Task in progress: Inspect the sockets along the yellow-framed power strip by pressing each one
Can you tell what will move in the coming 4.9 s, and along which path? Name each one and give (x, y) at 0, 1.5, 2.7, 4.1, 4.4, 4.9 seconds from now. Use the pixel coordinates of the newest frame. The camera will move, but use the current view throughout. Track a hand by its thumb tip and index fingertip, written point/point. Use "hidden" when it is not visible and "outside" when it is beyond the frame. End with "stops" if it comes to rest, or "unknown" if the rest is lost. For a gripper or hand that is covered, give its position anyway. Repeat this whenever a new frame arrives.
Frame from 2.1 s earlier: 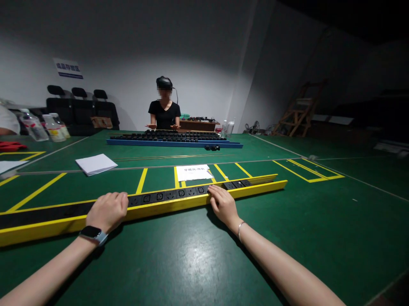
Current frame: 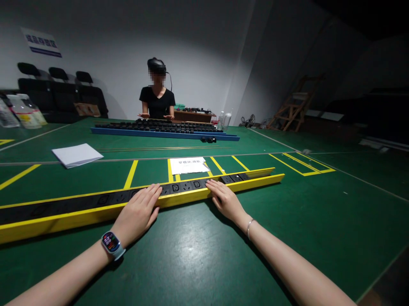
right hand: (215, 195)/(205, 184) (219, 193)/(210, 184) (221, 191)/(213, 184) (222, 190)/(213, 184) (223, 189)/(216, 185) (222, 192)/(214, 183)

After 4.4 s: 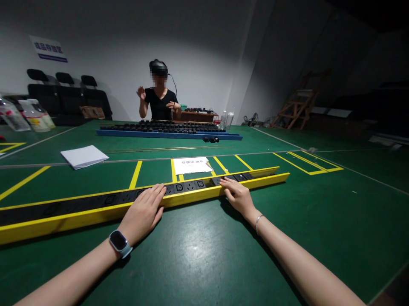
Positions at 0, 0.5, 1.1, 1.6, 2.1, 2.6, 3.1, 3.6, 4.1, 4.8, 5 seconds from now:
right hand: (227, 189)/(219, 185) (226, 192)/(218, 183) (226, 191)/(218, 184) (227, 190)/(219, 185) (228, 188)/(222, 185) (229, 188)/(222, 185) (231, 187)/(223, 185) (218, 199)/(210, 185) (213, 202)/(204, 189) (217, 199)/(208, 187) (218, 199)/(209, 187)

